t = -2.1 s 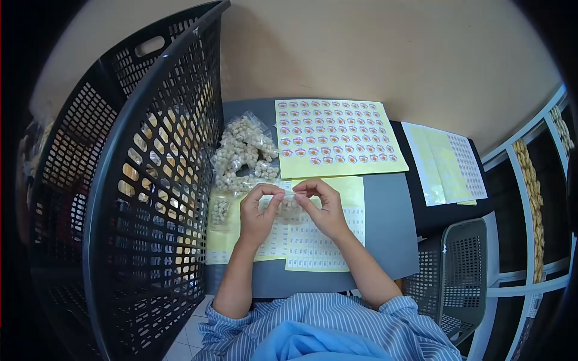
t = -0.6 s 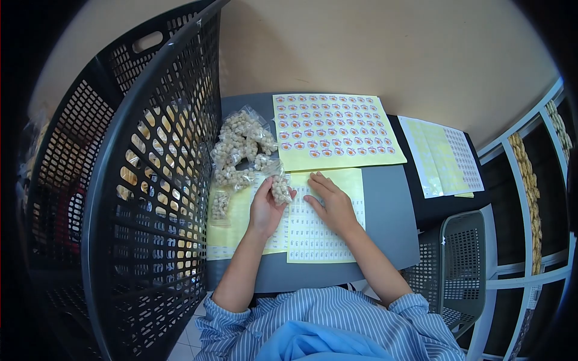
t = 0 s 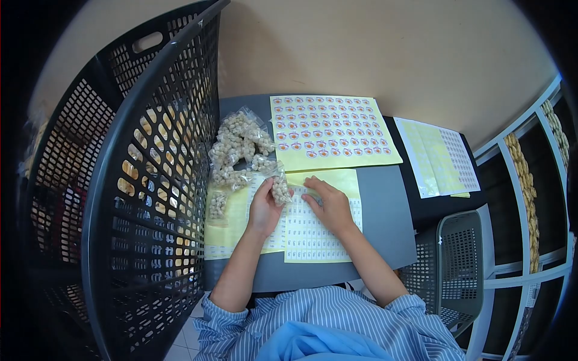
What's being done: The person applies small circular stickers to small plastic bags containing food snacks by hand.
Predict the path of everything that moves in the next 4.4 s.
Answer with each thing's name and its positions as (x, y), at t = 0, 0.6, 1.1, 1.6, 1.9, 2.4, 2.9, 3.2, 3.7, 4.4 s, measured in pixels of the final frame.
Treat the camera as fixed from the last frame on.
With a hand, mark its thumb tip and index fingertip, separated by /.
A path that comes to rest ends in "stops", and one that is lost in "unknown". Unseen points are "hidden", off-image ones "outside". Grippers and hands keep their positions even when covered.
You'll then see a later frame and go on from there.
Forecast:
small clear bag of snacks: (280, 189) (282, 188) (291, 194) (293, 192) (294, 196) (294, 197) (294, 195) (293, 195) (371, 173) hidden
small white label sticker: (304, 191) (309, 189) (322, 160) (323, 168) (325, 162) (323, 164) (312, 193) (311, 198) hidden hidden
left hand: (267, 179)/(279, 180) (272, 178)/(283, 177) (302, 196)/(296, 177) (300, 194)/(296, 179) (303, 198)/(299, 182) (305, 201)/(301, 185) (304, 200)/(300, 183) (306, 201)/(301, 183) (273, 190)/(259, 165) (276, 182)/(272, 171)
right hand: (307, 196)/(309, 185) (309, 194)/(310, 191) (312, 197)/(322, 167) (323, 187)/(324, 187) (318, 198)/(321, 197) (316, 198)/(319, 197) (313, 198)/(315, 190) (313, 196)/(323, 168) (383, 178)/(398, 152) (445, 270)/(446, 272)

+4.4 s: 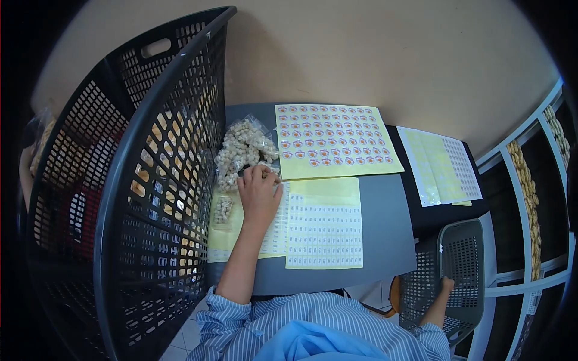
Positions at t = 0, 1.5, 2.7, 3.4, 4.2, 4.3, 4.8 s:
small clear bag of snacks: (268, 171) (303, 196) (270, 194) (271, 194) (295, 195) stops
small white label sticker: hidden hidden hidden (300, 198) (325, 171) (326, 172) (320, 177)
left hand: (279, 189)/(275, 178) (291, 186)/(293, 177) (268, 179)/(273, 185) (268, 178)/(276, 183) (297, 192)/(296, 188) stops
right hand: (445, 278)/(446, 280) (307, 188)/(306, 186) (302, 208)/(306, 191) (303, 200)/(303, 195) (313, 196)/(327, 172) (314, 195)/(327, 173) (316, 196)/(318, 194)

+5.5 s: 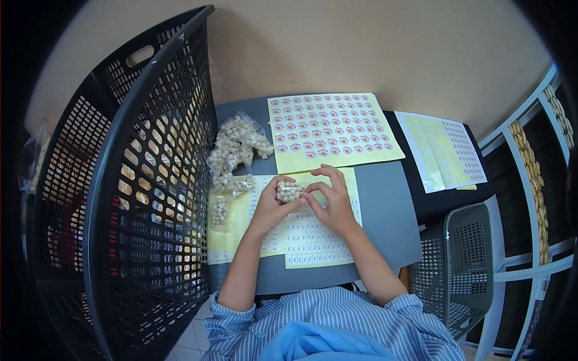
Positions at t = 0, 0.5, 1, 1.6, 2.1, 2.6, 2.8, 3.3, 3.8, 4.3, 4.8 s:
small clear bag of snacks: (290, 191) (291, 192) (294, 190) (455, 256) hidden hidden hidden hidden hidden hidden hidden
small clear bag of snacks: (240, 185) (240, 185) (240, 185) (231, 172) (265, 174) (270, 169) (287, 177) (279, 198) (285, 196) (288, 175) (248, 168)
left hand: (303, 199)/(294, 183) (304, 203)/(295, 181) (305, 202)/(295, 179) (246, 186)/(244, 170) (250, 173)/(249, 164) (257, 177)/(256, 163) (281, 187)/(274, 168) (289, 193)/(291, 189) (280, 187)/(281, 187) (282, 186)/(279, 167) (241, 172)/(240, 163)
right hand: (308, 196)/(312, 192) (307, 193)/(317, 169) (313, 191)/(320, 167) (456, 255)/(465, 255) (461, 214)/(470, 210) (287, 185)/(290, 181) (305, 177)/(308, 177) (294, 188)/(296, 181) (293, 187)/(295, 186) (304, 178)/(300, 170) (290, 202)/(292, 188)

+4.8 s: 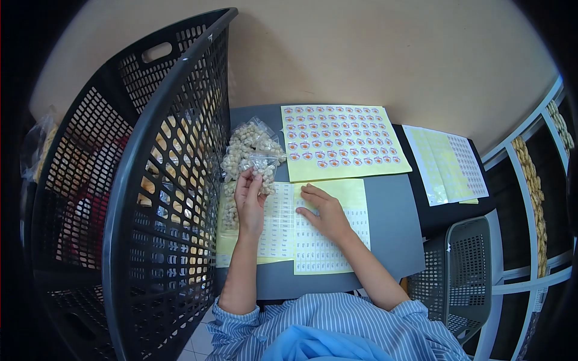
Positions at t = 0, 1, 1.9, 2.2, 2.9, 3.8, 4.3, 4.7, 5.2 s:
small clear bag of snacks: (263, 174) (270, 175) (276, 175) (277, 175) (301, 194) (300, 195) (300, 198) (301, 197) (475, 243)
small white label sticker: hidden (298, 202) (298, 202) (299, 201) (334, 162) (337, 164) (335, 168) hidden hidden
left hand: (255, 178)/(254, 169) (263, 179)/(262, 169) (270, 179)/(269, 171) (272, 179)/(271, 171) (300, 197)/(296, 177) (307, 196)/(301, 184) (309, 199)/(303, 187) (315, 207)/(303, 186) (246, 226)/(231, 207)
right hand: (301, 210)/(304, 195) (304, 206)/(305, 200) (304, 204)/(305, 197) (305, 204)/(304, 200) (319, 194)/(330, 167) (323, 193)/(324, 192) (317, 199)/(320, 192) (319, 197)/(333, 170) (470, 241)/(478, 239)

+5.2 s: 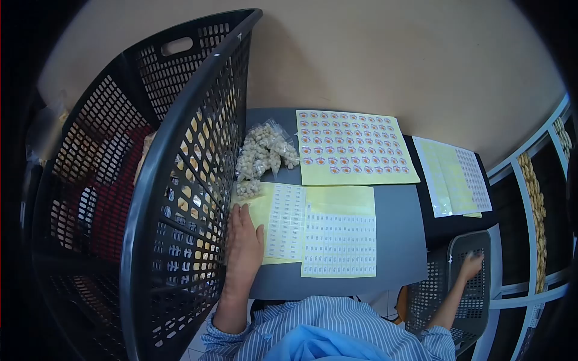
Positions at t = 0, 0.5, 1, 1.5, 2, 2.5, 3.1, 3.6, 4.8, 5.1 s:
small clear bag of snacks: (238, 215) (280, 202) (318, 208) (321, 211) (323, 209) (285, 186) (282, 189) (279, 191) (315, 196) (324, 200)
small white label sticker: hidden hidden hidden hidden hidden hidden hidden (308, 206) (348, 169) (360, 167)
left hand: (258, 226)/(244, 206) (281, 208)/(276, 198) (316, 200)/(319, 197) (322, 204)/(320, 202) (316, 200)/(318, 195) (276, 182)/(283, 176) (272, 182)/(285, 178) (268, 185)/(280, 179) (318, 205)/(312, 182) (322, 205)/(317, 192)
right hand: (472, 254)/(479, 252) (467, 229)/(473, 225) (327, 200)/(326, 194) (329, 202)/(330, 199) (329, 202)/(330, 201) (323, 207)/(325, 190) (312, 211)/(312, 200) (313, 207)/(313, 203) (332, 199)/(348, 170) (337, 197)/(357, 168)

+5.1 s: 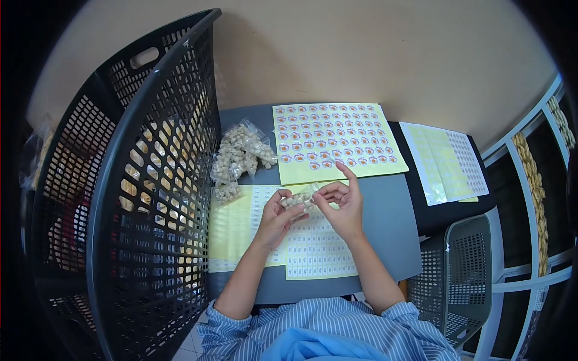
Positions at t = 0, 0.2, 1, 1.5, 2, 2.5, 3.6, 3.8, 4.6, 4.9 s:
small clear bag of snacks: (301, 200) (291, 201) (290, 208) (289, 206) (289, 208) (446, 196) hidden hidden hidden hidden
small clear bag of snacks: (250, 163) (250, 163) (250, 163) (250, 163) (250, 163) (250, 163) (273, 199) (285, 207) (290, 210) (291, 211)
small white label sticker: (337, 162) (332, 163) (324, 164) (323, 165) (306, 206) hidden hidden hidden hidden hidden
left hand: (299, 206)/(295, 192) (299, 205)/(290, 189) (299, 202)/(294, 193) (305, 208)/(296, 194) (305, 215)/(293, 191) (273, 198)/(262, 180) (270, 194)/(243, 166) (284, 199)/(257, 167) (293, 204)/(269, 170) (285, 202)/(258, 167)
right hand: (314, 196)/(334, 163) (310, 199)/(331, 165) (310, 204)/(312, 203) (310, 205)/(312, 203) (307, 200)/(318, 173) (451, 204)/(467, 194) (309, 193)/(312, 175) (294, 199)/(295, 195) (299, 202)/(299, 199) (297, 203)/(297, 199)

